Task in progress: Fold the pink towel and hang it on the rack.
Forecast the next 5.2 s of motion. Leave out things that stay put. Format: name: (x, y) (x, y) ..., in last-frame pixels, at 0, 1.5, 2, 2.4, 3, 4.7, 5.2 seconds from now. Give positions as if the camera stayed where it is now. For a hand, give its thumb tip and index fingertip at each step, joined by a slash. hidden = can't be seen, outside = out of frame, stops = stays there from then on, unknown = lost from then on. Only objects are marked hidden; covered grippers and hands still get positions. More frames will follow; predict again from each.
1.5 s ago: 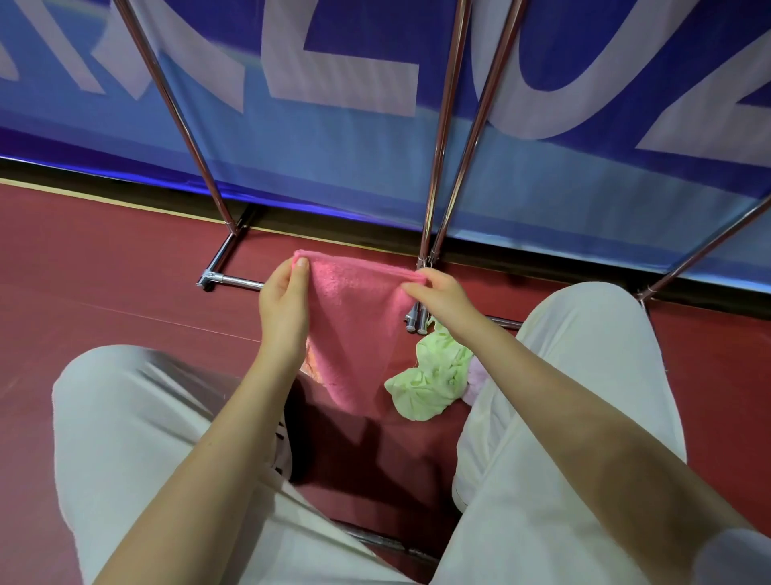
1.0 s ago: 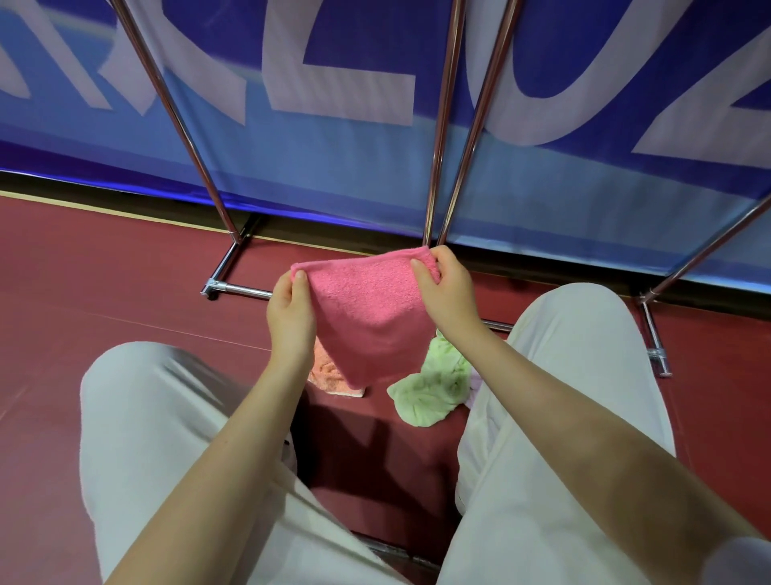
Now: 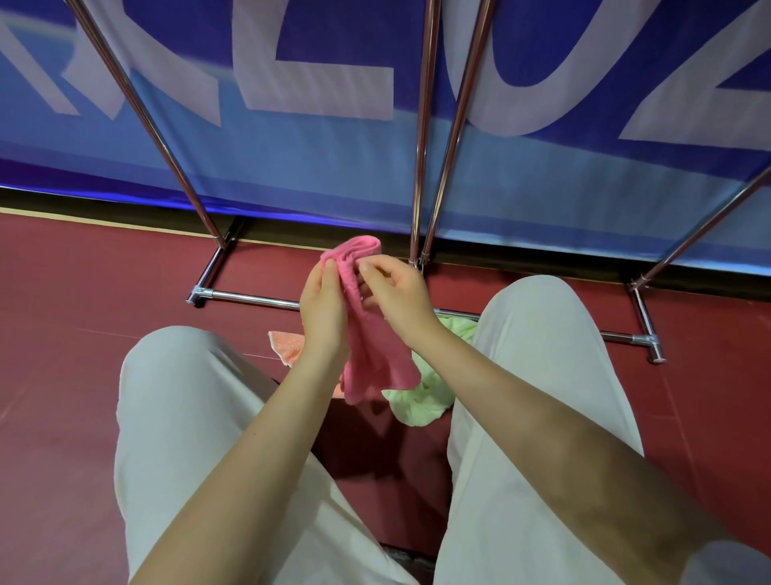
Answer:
pink towel: (367, 332) (348, 295) (311, 291) (339, 319) (472, 269) outside outside
left hand: (332, 263)/(353, 256) (317, 238)/(329, 233) (245, 227)/(258, 225) (238, 249)/(253, 246) (380, 201)/(387, 188) outside unknown
right hand: (362, 266)/(350, 266) (347, 298)/(355, 270) (344, 301)/(337, 302) (349, 307)/(350, 315) (444, 206)/(441, 220) outside outside

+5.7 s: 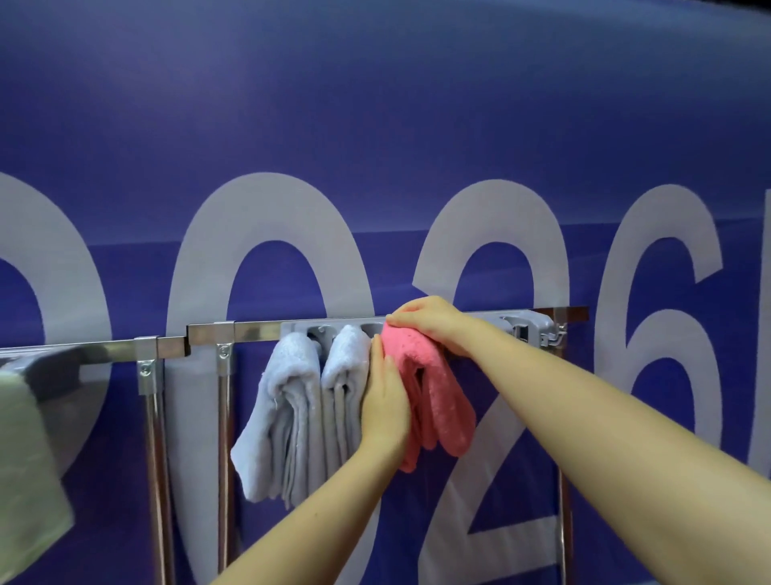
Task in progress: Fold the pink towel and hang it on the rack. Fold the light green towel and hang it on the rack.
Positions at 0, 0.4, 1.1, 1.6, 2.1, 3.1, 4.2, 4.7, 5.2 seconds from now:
pink towel: (425, 386) (424, 404) (419, 409) (430, 432) stops
left hand: (392, 346)/(412, 352) (400, 342)/(423, 355) (403, 419)/(384, 451) (295, 555)/outside outside outside outside unknown
right hand: (387, 320)/(389, 327) (407, 322)/(399, 336) (427, 354)/(414, 379) outside outside outside outside outside outside

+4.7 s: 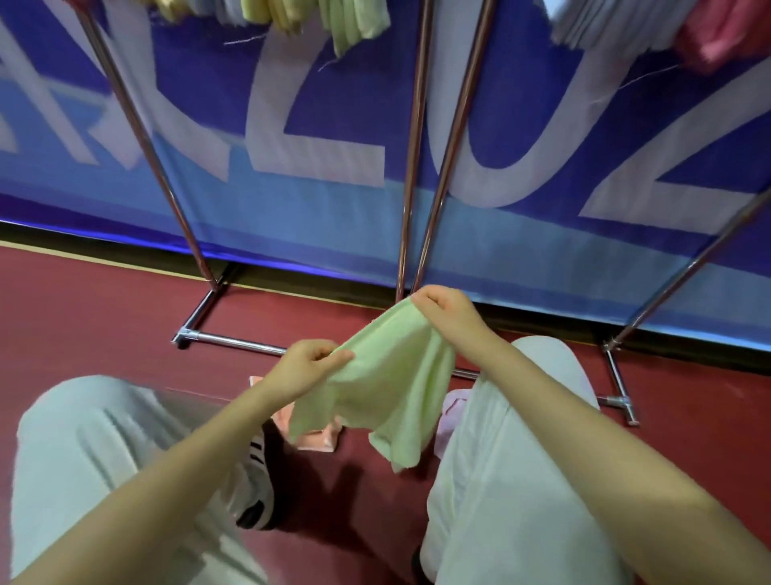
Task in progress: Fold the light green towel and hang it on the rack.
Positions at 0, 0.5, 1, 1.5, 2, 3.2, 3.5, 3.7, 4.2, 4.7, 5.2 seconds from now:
light green towel: (385, 376) (393, 376) (390, 382) (404, 376) (432, 377) (382, 367) (412, 366) (412, 367) (400, 368) (390, 361) (386, 381)
left hand: (352, 351)/(328, 371) (323, 350)/(314, 376) (306, 307)/(311, 315) (304, 293)/(308, 293) (417, 326)/(415, 348) (282, 325)/(287, 332) (343, 334)/(354, 323) (388, 326)/(402, 336) (373, 320)/(375, 334) (338, 326)/(337, 344) (323, 328)/(329, 333)
right hand: (413, 296)/(409, 310) (439, 299)/(430, 312) (416, 339)/(416, 351) (426, 346)/(445, 361) (427, 310)/(431, 326) (440, 350)/(440, 357) (418, 330)/(416, 337) (400, 318)/(400, 322) (403, 334)/(409, 343) (435, 364)/(443, 375) (439, 341)/(426, 335)

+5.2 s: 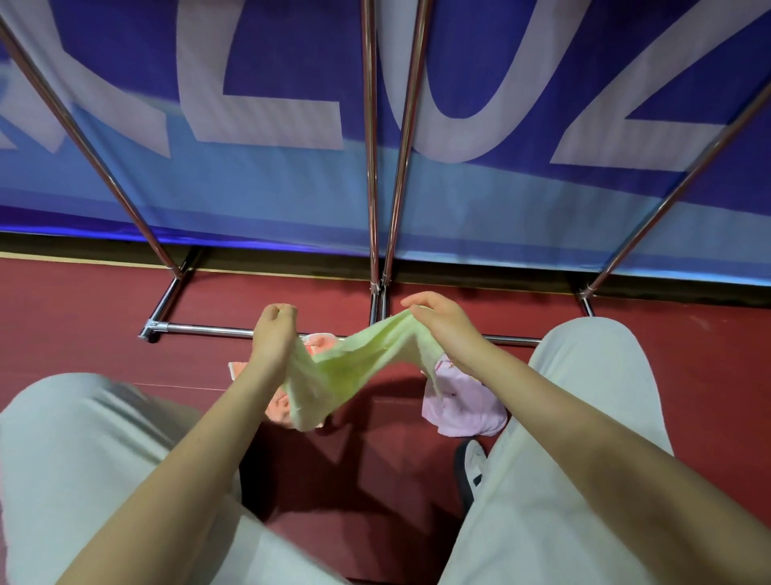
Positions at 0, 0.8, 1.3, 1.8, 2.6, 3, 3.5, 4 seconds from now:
light green towel: (355, 359) (354, 358) (379, 350) (349, 362) (396, 339) (387, 350) (377, 333) (360, 343)
left hand: (291, 308)/(298, 312) (346, 293)/(354, 290) (349, 277)/(357, 277) (338, 266)/(344, 261) (338, 300)/(347, 293) (338, 308)/(337, 319) (314, 266)/(327, 275) (328, 269)/(337, 281)
right hand: (414, 309)/(400, 304) (367, 308)/(367, 309) (366, 297)/(365, 299) (352, 308)/(351, 312) (394, 275)/(391, 277) (398, 272)/(402, 280) (395, 269)/(397, 278) (384, 274)/(384, 277)

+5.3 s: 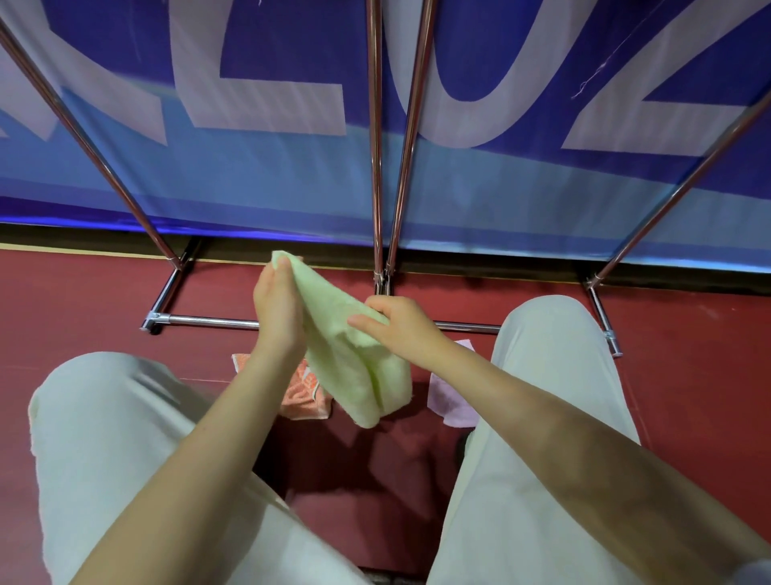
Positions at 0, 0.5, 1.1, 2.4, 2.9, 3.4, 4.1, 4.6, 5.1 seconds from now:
light green towel: (349, 347) (295, 384) (288, 347) (322, 339) (340, 349) (362, 331) (365, 339) (356, 329) (371, 359)
left hand: (285, 259)/(305, 260) (187, 300)/(203, 304) (176, 281)/(183, 298) (190, 311)/(198, 313) (206, 298)/(222, 315) (291, 289)/(305, 295) (339, 270)/(355, 276) (339, 268)/(350, 278) (355, 296)/(367, 304)
right hand: (348, 317)/(376, 329) (371, 388)/(396, 395) (398, 340)/(401, 317) (436, 272)/(438, 281) (458, 263)/(463, 278) (417, 271)/(415, 277) (353, 271)/(341, 272) (360, 266)/(355, 263) (379, 286)/(387, 300)

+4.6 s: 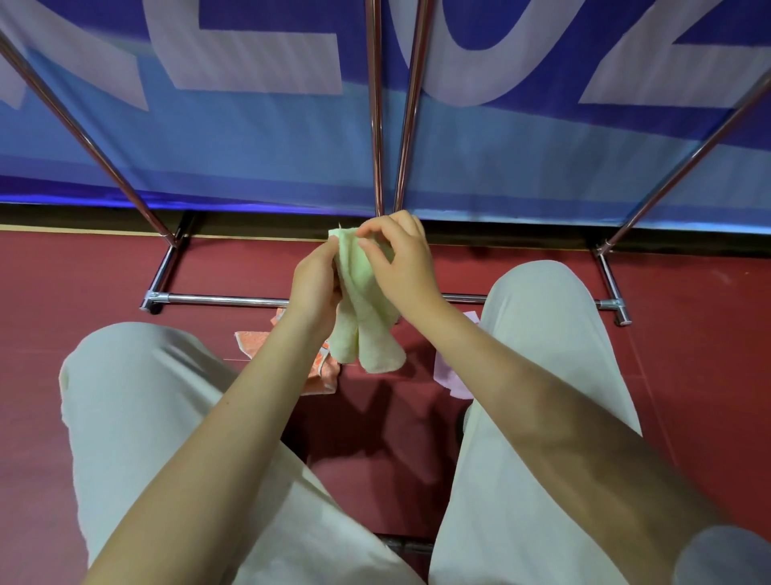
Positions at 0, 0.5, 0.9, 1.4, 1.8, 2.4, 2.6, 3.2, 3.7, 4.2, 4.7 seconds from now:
light green towel: (361, 308) (379, 338) (390, 354) (367, 345) (386, 318) (333, 316) (337, 313) (380, 297) (375, 314) (376, 310) (370, 299)
left hand: (341, 243)/(354, 253) (360, 273)/(373, 281) (369, 281)/(385, 299) (334, 260)/(374, 284) (349, 259)/(366, 278) (314, 237)/(322, 263) (298, 243)/(307, 269) (300, 235)/(306, 269) (340, 246)/(357, 256) (348, 236)/(369, 246) (344, 237)/(366, 245)
right hand: (364, 240)/(359, 237) (385, 261)/(394, 276) (379, 277)/(394, 302) (372, 284)/(378, 301) (382, 250)/(375, 261) (367, 306)/(385, 305) (379, 293)/(387, 297) (411, 236)/(426, 247) (396, 244)/(401, 257) (377, 239)/(369, 251) (370, 257)/(375, 245)

